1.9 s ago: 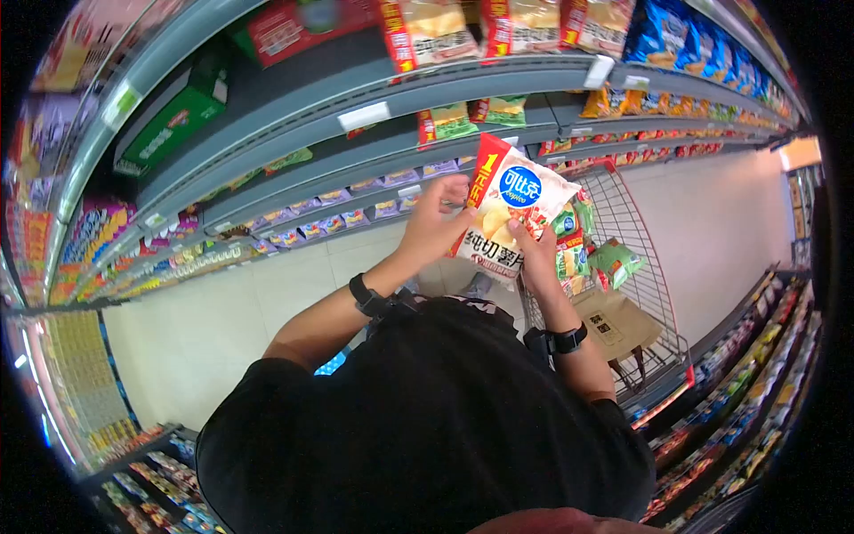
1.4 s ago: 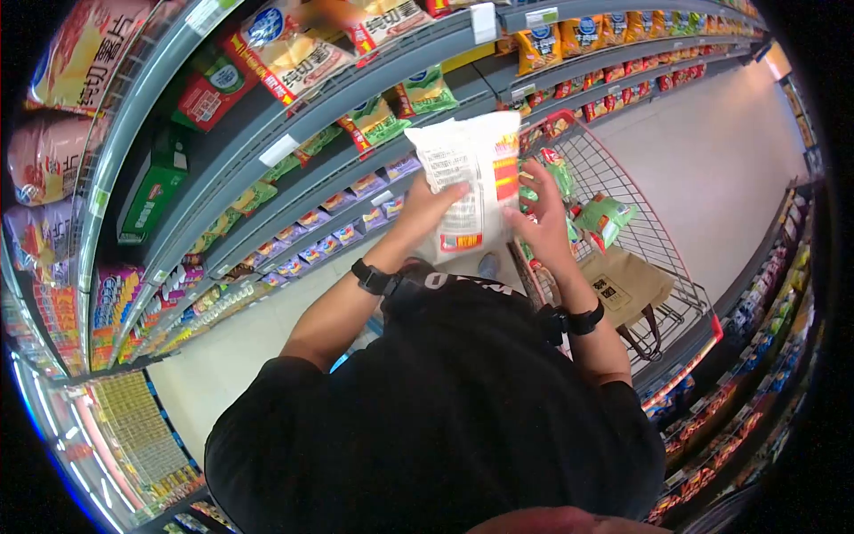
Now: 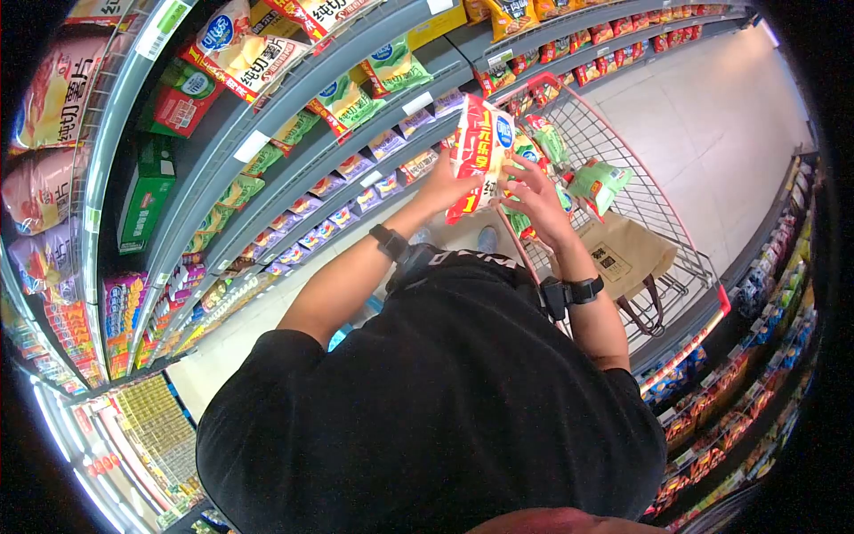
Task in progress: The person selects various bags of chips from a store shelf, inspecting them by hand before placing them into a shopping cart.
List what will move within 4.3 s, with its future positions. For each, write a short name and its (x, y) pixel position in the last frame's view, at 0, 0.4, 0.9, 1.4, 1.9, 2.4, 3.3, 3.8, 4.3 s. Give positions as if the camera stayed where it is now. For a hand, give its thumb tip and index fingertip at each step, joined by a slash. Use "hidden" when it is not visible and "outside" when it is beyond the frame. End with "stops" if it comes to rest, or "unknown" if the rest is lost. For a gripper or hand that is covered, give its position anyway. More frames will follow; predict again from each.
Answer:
white and red chip bag: (480, 158) (513, 183) (551, 177) (562, 162) stops
green and red chip bag: (343, 103) (343, 103) (343, 103) (343, 103) (343, 103) (341, 112) (349, 232) (293, 277) (261, 287)
left hand: (480, 173)/(467, 150) (501, 187)/(502, 180) (449, 157)/(451, 150) (321, 110)/(315, 107) (307, 102)/(297, 101) (312, 114)/(306, 109) (308, 247)/(296, 224) (266, 307)/(250, 289) (251, 310)/(237, 288)
right hand: (511, 184)/(514, 156) (529, 196)/(525, 188) (560, 196)/(577, 187) (486, 183)/(503, 165) (459, 186)/(473, 170) (460, 184)/(463, 171) (350, 246)/(350, 221) (280, 291)/(290, 268) (264, 321)/(255, 281)

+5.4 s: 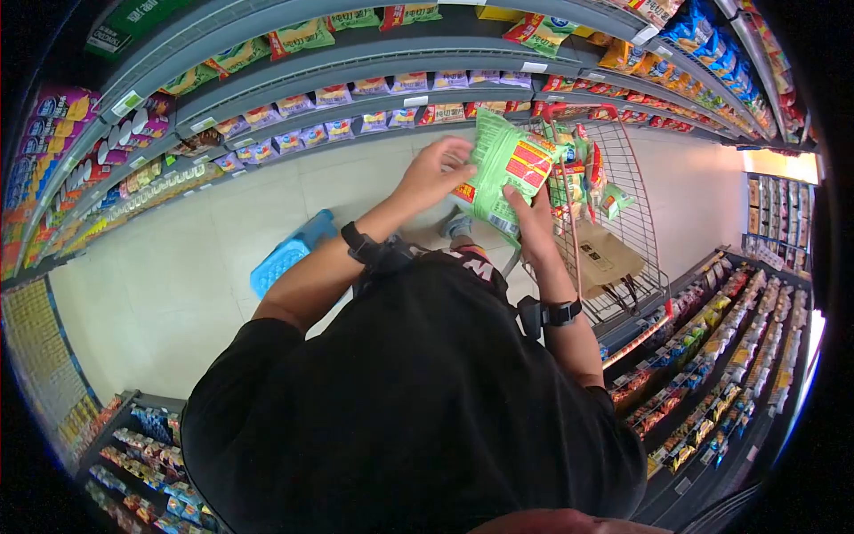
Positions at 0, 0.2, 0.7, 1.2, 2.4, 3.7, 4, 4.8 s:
green and red chip bag: (507, 171) (469, 159) (504, 175) (540, 193) (575, 234) stops
green and red chip bag: (540, 32) (540, 32) (540, 32) (540, 32) (540, 32) (612, 95) (575, 149) (432, 198)
left hand: (477, 170)/(464, 140) (474, 174)/(452, 132) (490, 171)/(480, 155) (554, 186)/(546, 176) (555, 20)/(538, 8) (596, 78)/(599, 76) (572, 118)/(569, 99) (420, 236)/(403, 204)
right hand: (512, 186)/(519, 169) (501, 187)/(503, 157) (520, 185)/(520, 175) (569, 201)/(558, 191) (593, 241)/(588, 243) (596, 165)/(602, 147) (581, 161)/(570, 131) (439, 199)/(441, 174)

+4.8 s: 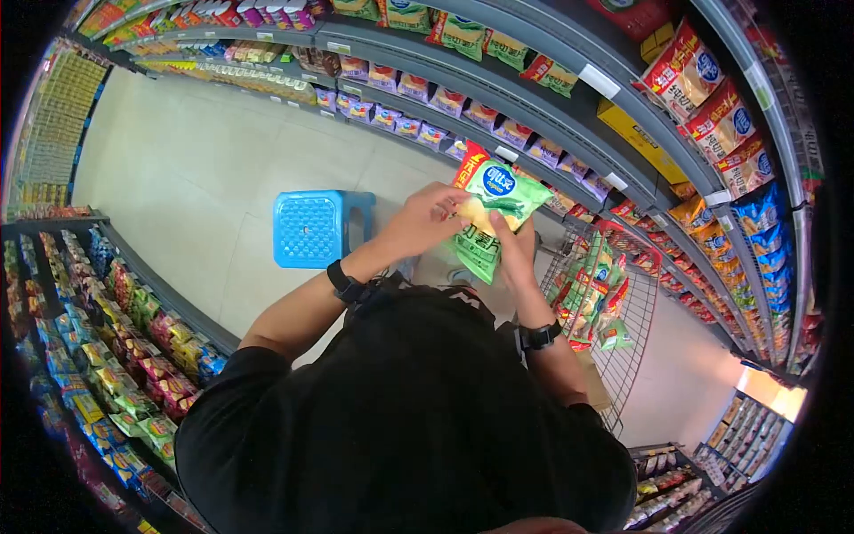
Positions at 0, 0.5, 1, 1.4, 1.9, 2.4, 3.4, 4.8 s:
green and red chip bag: (491, 207) (451, 216) (483, 252) (539, 270) (560, 268) (623, 304) (660, 305) (660, 305)
white and red chip bag: (682, 75) (682, 75) (682, 75) (682, 75) (682, 75) (682, 75) (682, 75) (693, 144)
left hand: (464, 226)/(467, 195) (437, 220)/(448, 198) (483, 230)/(495, 234) (507, 254)/(518, 228) (541, 267)/(538, 241) (608, 287)/(597, 270) (669, 107)/(674, 85) (688, 128)/(700, 86)
right hand: (495, 212)/(506, 198) (490, 235)/(496, 208) (510, 266)/(500, 250) (535, 277)/(548, 267) (557, 288)/(569, 274) (618, 310)/(611, 300) (665, 212)/(677, 198) (674, 165)/(695, 155)

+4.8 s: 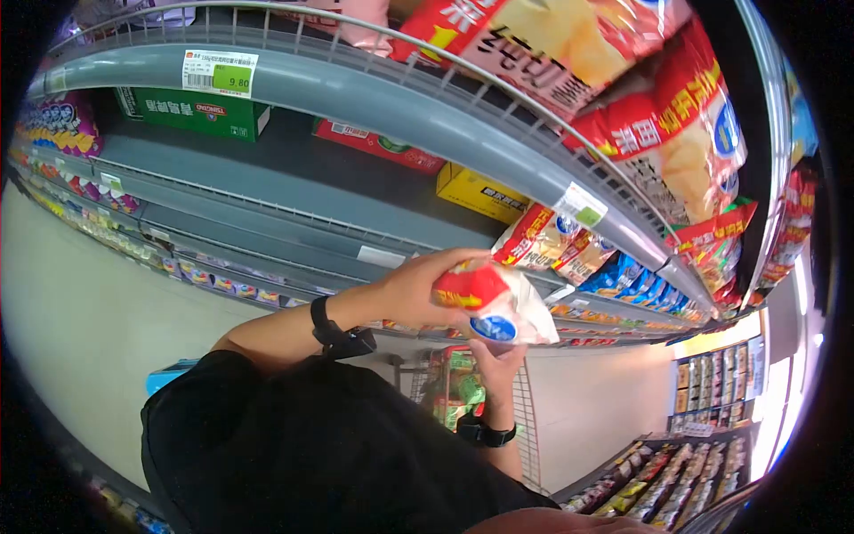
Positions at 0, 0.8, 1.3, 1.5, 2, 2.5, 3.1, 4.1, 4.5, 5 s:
white and red chip bag: (494, 304) (483, 377) (497, 413) (506, 419) (502, 393) (478, 398) (479, 413) (476, 448) (483, 437) (483, 437)
left hand: (465, 325)/(485, 258) (515, 404)/(520, 368) (542, 432)/(544, 409) (542, 432)/(549, 406) (535, 430)/(540, 406) (524, 414)/(513, 413) (533, 426)/(524, 429) (505, 437)/(508, 430) (520, 351)/(526, 336) (518, 276)/(523, 246)
right hand: (469, 341)/(498, 313) (521, 405)/(521, 384) (540, 443)/(535, 425) (541, 446)/(539, 432) (540, 459)/(548, 439) (538, 438)/(523, 424) (539, 452)/(527, 439) (513, 477)/(514, 467) (502, 423)/(503, 406) (552, 326)/(560, 301)

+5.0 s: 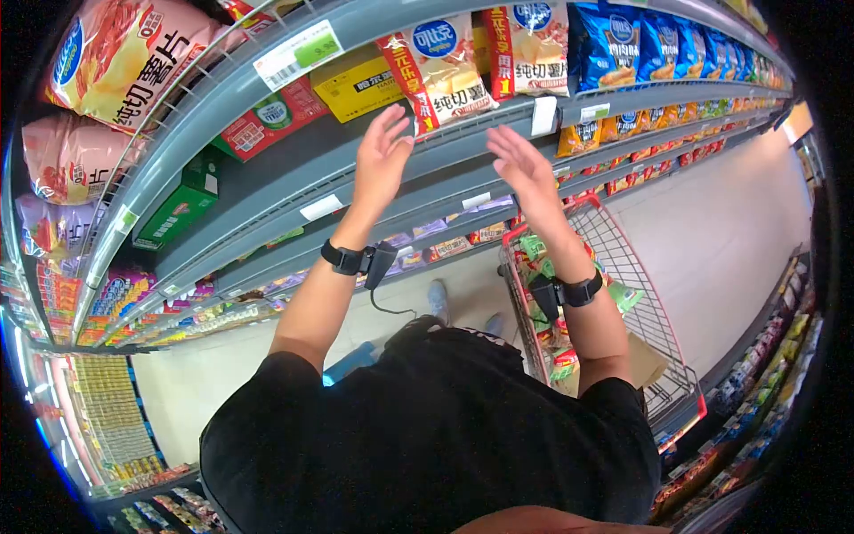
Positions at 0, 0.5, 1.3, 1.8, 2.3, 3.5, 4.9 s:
white and red chip bag: (438, 69) (439, 82) (490, 246) (420, 309) (343, 355) (336, 341) (389, 325)
left hand: (410, 140)/(397, 108) (422, 96)/(392, 60) (492, 286)/(471, 216) (404, 337)/(382, 295) (301, 374)/(298, 348) (273, 365)/(286, 345) (338, 377)/(332, 345)
right hand: (498, 166)/(501, 128) (460, 94)/(484, 58) (505, 283)/(508, 234) (420, 350)/(421, 312) (325, 376)/(332, 350) (304, 363)/(315, 347) (348, 370)/(364, 344)

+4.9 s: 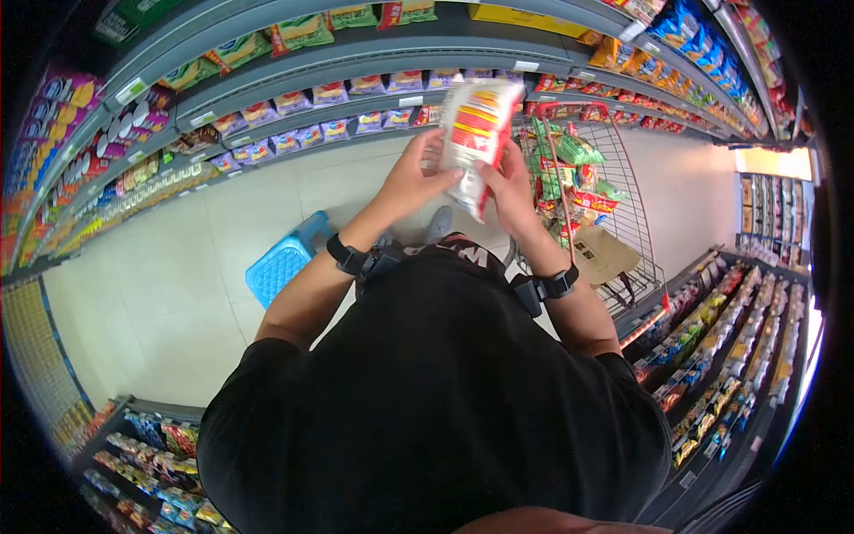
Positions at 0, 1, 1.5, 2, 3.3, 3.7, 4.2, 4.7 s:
white and red chip bag: (476, 138) (578, 182) (604, 187) stops
white and red chip bag: (640, 8) (640, 8) (640, 8) outside (588, 173) (496, 191) (353, 209) (380, 232)
left hand: (458, 174)/(445, 134) (615, 190)/(594, 176) (627, 178)/(629, 163) outside (634, 182)/(623, 140) (514, 206)/(489, 165) (360, 260)/(327, 226) (346, 276)/(342, 244)
right hand: (479, 163)/(491, 137) (616, 206)/(604, 198) (633, 207)/(627, 207) (634, 188)/(632, 185) (609, 192)/(608, 171) (522, 219)/(513, 190) (407, 292)/(396, 234) (384, 262)/(377, 249)

